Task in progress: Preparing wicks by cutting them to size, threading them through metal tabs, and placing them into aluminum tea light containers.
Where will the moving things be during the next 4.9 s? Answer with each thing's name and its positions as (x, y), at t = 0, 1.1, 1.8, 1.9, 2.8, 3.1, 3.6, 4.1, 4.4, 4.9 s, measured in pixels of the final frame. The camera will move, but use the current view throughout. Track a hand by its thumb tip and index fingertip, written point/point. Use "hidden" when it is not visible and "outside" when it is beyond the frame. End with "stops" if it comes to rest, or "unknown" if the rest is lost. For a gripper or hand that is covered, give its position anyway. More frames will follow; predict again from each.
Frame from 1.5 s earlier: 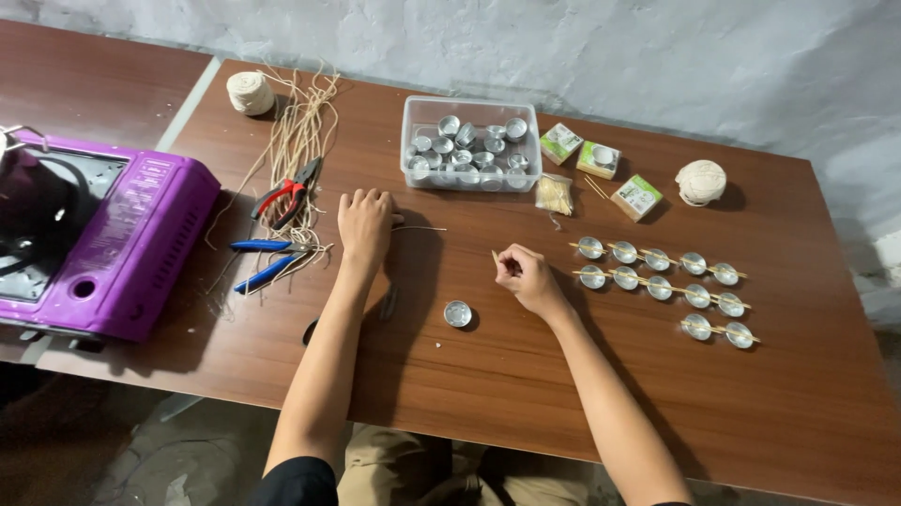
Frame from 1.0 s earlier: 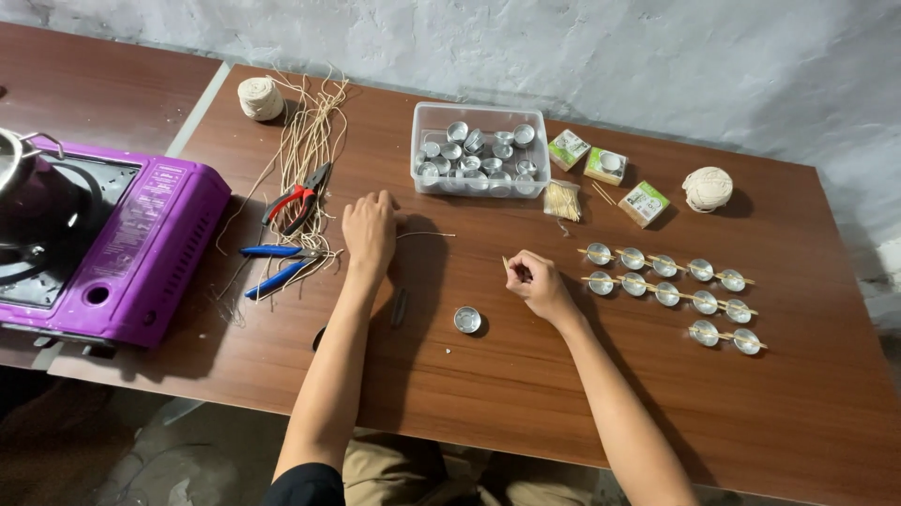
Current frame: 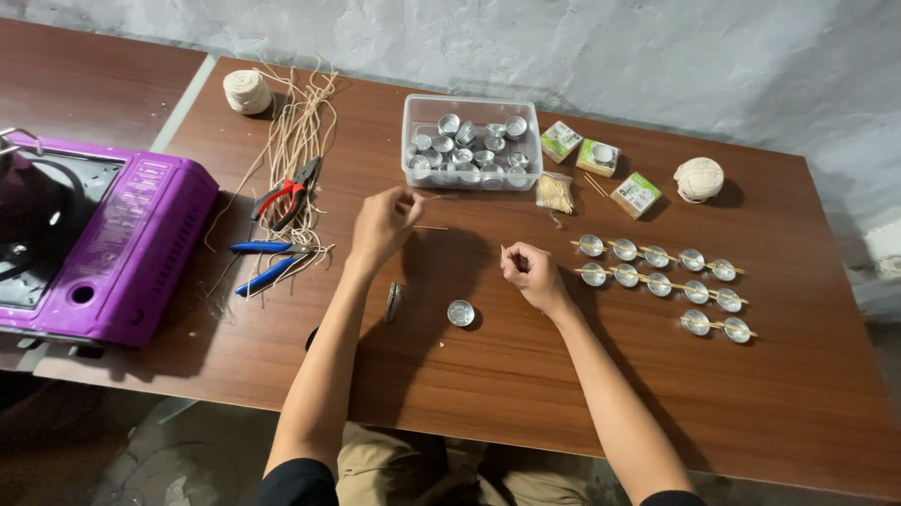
pair of wooden toothpicks: (504, 253) (510, 247) (508, 248) (507, 249) (512, 253) (512, 252) (510, 248) (517, 254) (530, 263) (530, 273)
left hand: (425, 202)/(417, 206) (510, 249)/(506, 246) (511, 242)/(507, 236) (516, 244)/(507, 236) (517, 244)/(513, 233) (520, 247)/(513, 234) (511, 248)/(506, 235) (509, 254)/(507, 242) (518, 263)/(513, 253) (510, 269)/(512, 261)
right hand: (502, 261)/(505, 267) (513, 248)/(512, 240) (507, 253)/(509, 239) (504, 254)/(506, 240) (509, 253)/(515, 244) (510, 255)/(515, 250) (516, 252)/(512, 244) (513, 258)/(517, 244) (513, 265)/(515, 254) (517, 266)/(516, 262)

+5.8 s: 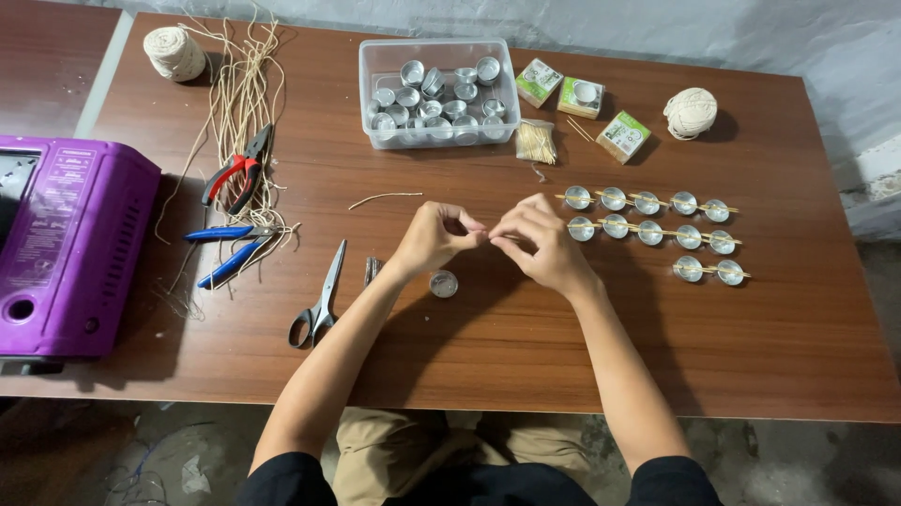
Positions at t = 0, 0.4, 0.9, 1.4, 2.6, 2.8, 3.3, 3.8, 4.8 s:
pair of wooden toothpicks: (504, 238) (506, 219) (507, 221) (502, 221) (505, 249) (509, 259) (491, 233) (513, 218) (491, 258)
left hand: (488, 240)/(487, 229) (498, 227)/(496, 215) (496, 227)/(490, 214) (490, 223)/(485, 212) (488, 246)/(489, 241) (491, 255)/(487, 252) (489, 232)/(482, 228) (492, 215)/(498, 212) (482, 263)/(476, 259)
right hand: (493, 241)/(493, 236) (498, 221)/(499, 219) (497, 223)/(495, 219) (499, 230)/(489, 216) (495, 233)/(497, 236) (498, 238)/(504, 241) (487, 231)/(495, 235) (499, 224)/(502, 227) (485, 259)/(491, 257)

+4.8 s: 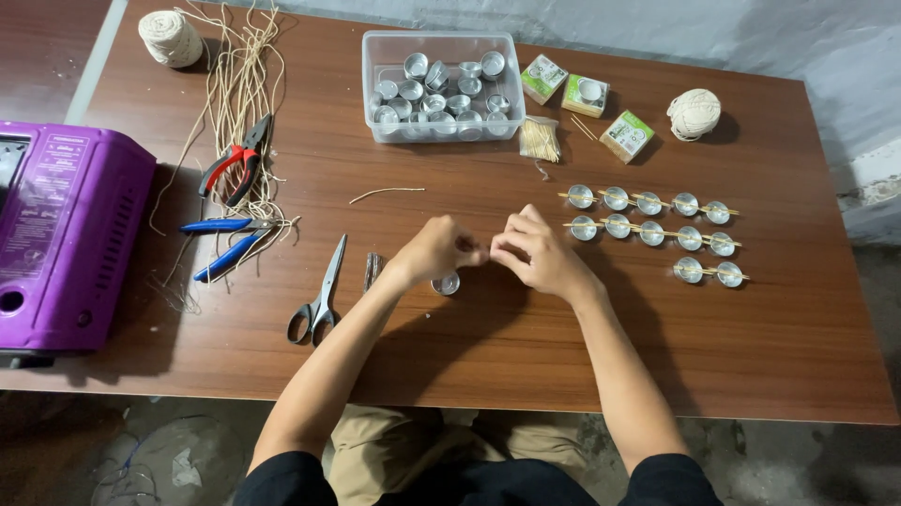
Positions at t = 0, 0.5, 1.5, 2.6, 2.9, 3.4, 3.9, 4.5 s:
pair of wooden toothpicks: (496, 254) (508, 219) (505, 236) (504, 227) (501, 224) stops
left hand: (486, 259)/(480, 254) (489, 223)/(490, 222) (498, 238)/(496, 239) (497, 225)/(491, 238) (495, 224)/(488, 238) (497, 220)/(491, 232) (499, 217)/(492, 231) (496, 216)/(493, 215)
right hand: (490, 255)/(496, 253) (497, 229)/(493, 222) (503, 230)/(505, 233) (503, 229)/(504, 225) (500, 227)/(499, 222) (503, 226)/(503, 223) stops

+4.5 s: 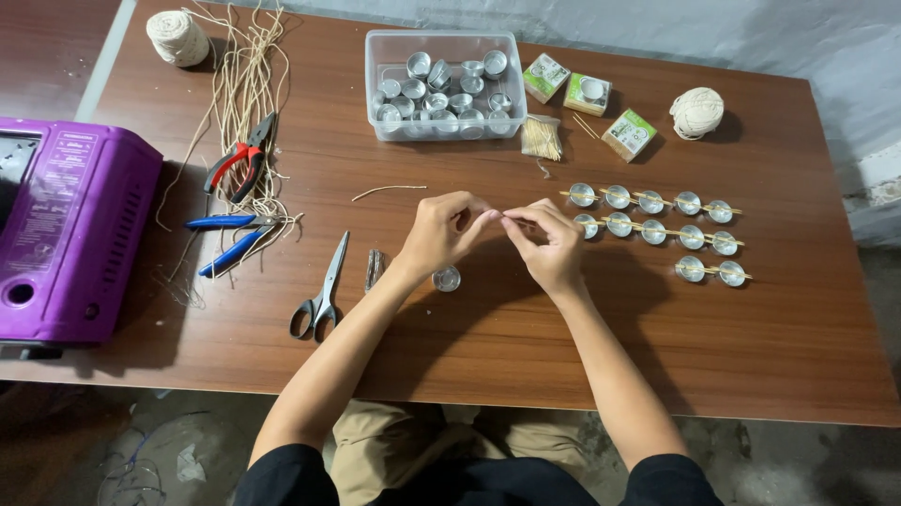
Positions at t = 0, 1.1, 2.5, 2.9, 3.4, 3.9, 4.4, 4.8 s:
red-handled needle-nose pliers: (244, 155) (244, 155) (244, 155) (233, 160) (452, 198) (562, 203) (520, 223) (526, 221)
pair of wooden toothpicks: (504, 215) (505, 217) (492, 232) (487, 240) (482, 240) (489, 237) (487, 229) (482, 232)
left hand: (495, 213)/(492, 212) (501, 213)/(496, 226) (288, 168)/(264, 143) (264, 177)/(219, 174) (455, 219)/(446, 195) (473, 243)/(467, 228) (467, 235)/(454, 228) (466, 230)/(463, 226)
right hand: (505, 216)/(505, 216) (503, 217)/(504, 215) (486, 232)/(486, 227) (487, 227)/(490, 217) (517, 237)/(492, 188) (542, 197)/(535, 191) (492, 238)/(511, 231) (495, 235)/(512, 228)

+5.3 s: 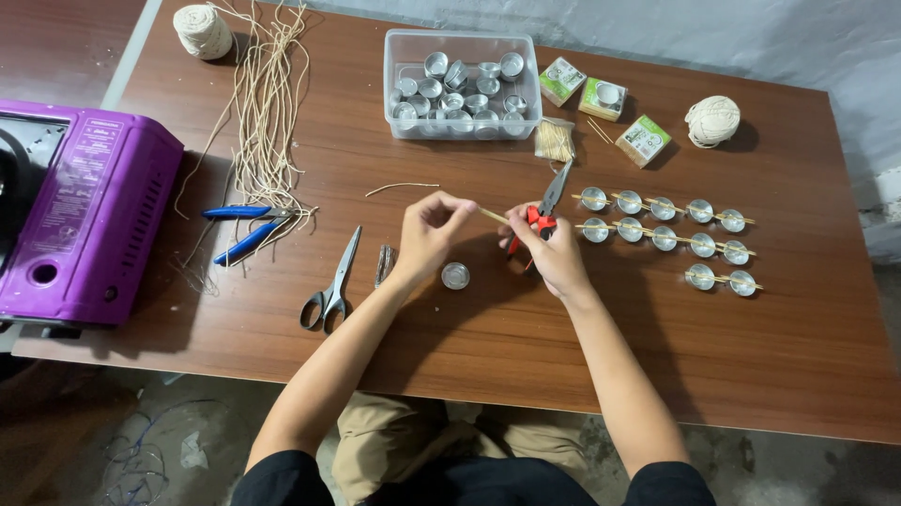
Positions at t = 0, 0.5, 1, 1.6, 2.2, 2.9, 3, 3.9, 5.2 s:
red-handled needle-nose pliers: (542, 216) (523, 221) (503, 222) (494, 221) stops
pair of wooden toothpicks: (493, 215) (470, 181) (494, 181) (498, 184) (497, 184) (494, 183) (493, 182) (488, 180) (499, 185)
left hand: (474, 205)/(473, 206) (441, 187)/(446, 189) (467, 189)/(471, 194) (468, 191)/(470, 195) (472, 196)/(473, 200) (474, 195)/(476, 197) (473, 195)/(475, 195) (459, 185)/(465, 188) (476, 195)/(470, 184)
right hand: (502, 217)/(512, 220) (502, 226)/(501, 235) (490, 230)/(490, 240) (484, 223)/(490, 239) (477, 216)/(491, 248) (478, 224)/(498, 260) (483, 227)/(501, 260) (483, 223)/(492, 217) (477, 233)/(489, 248)

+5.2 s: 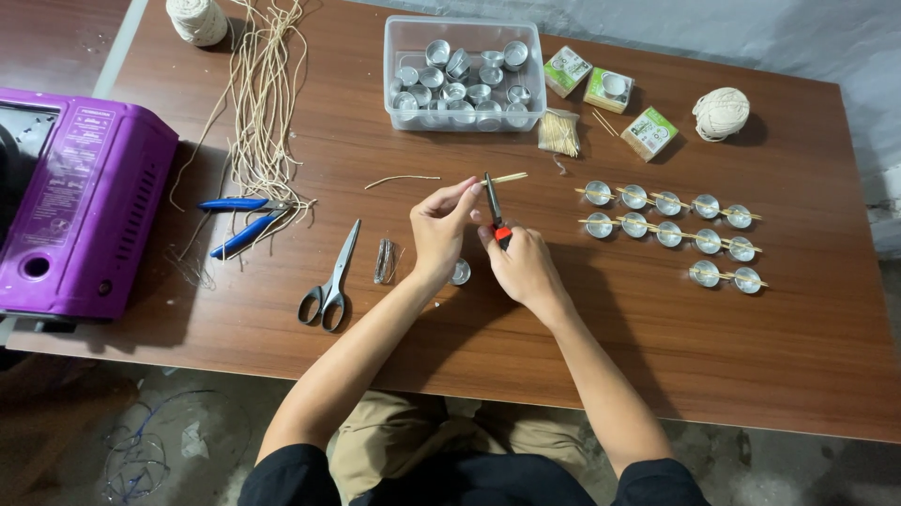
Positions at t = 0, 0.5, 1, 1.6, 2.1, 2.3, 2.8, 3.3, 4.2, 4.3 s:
red-handled needle-nose pliers: (498, 218) (499, 220) (499, 218) (519, 210) (540, 209) (533, 210) (518, 204) (375, 166) (388, 159) (388, 157)
pair of wooden toothpicks: (504, 179) (500, 179) (504, 177) (477, 167) (476, 209) (470, 205) stops
left hand: (479, 188)/(473, 177) (485, 188)/(477, 177) (489, 190)/(482, 178) (453, 169)/(449, 158) (459, 209)/(453, 195) (452, 206)/(438, 183) (521, 265)/(505, 184) (386, 217)/(360, 163) (352, 175)/(379, 140) (352, 177)/(380, 141)
right hand: (480, 227)/(492, 242) (484, 230)/(501, 261) (480, 225)/(498, 257) (501, 216)/(513, 229) (518, 202)/(525, 231) (520, 198)/(519, 234) (537, 200)/(513, 208) (486, 222)/(488, 206) (489, 209)/(492, 203) (489, 209)/(493, 206)

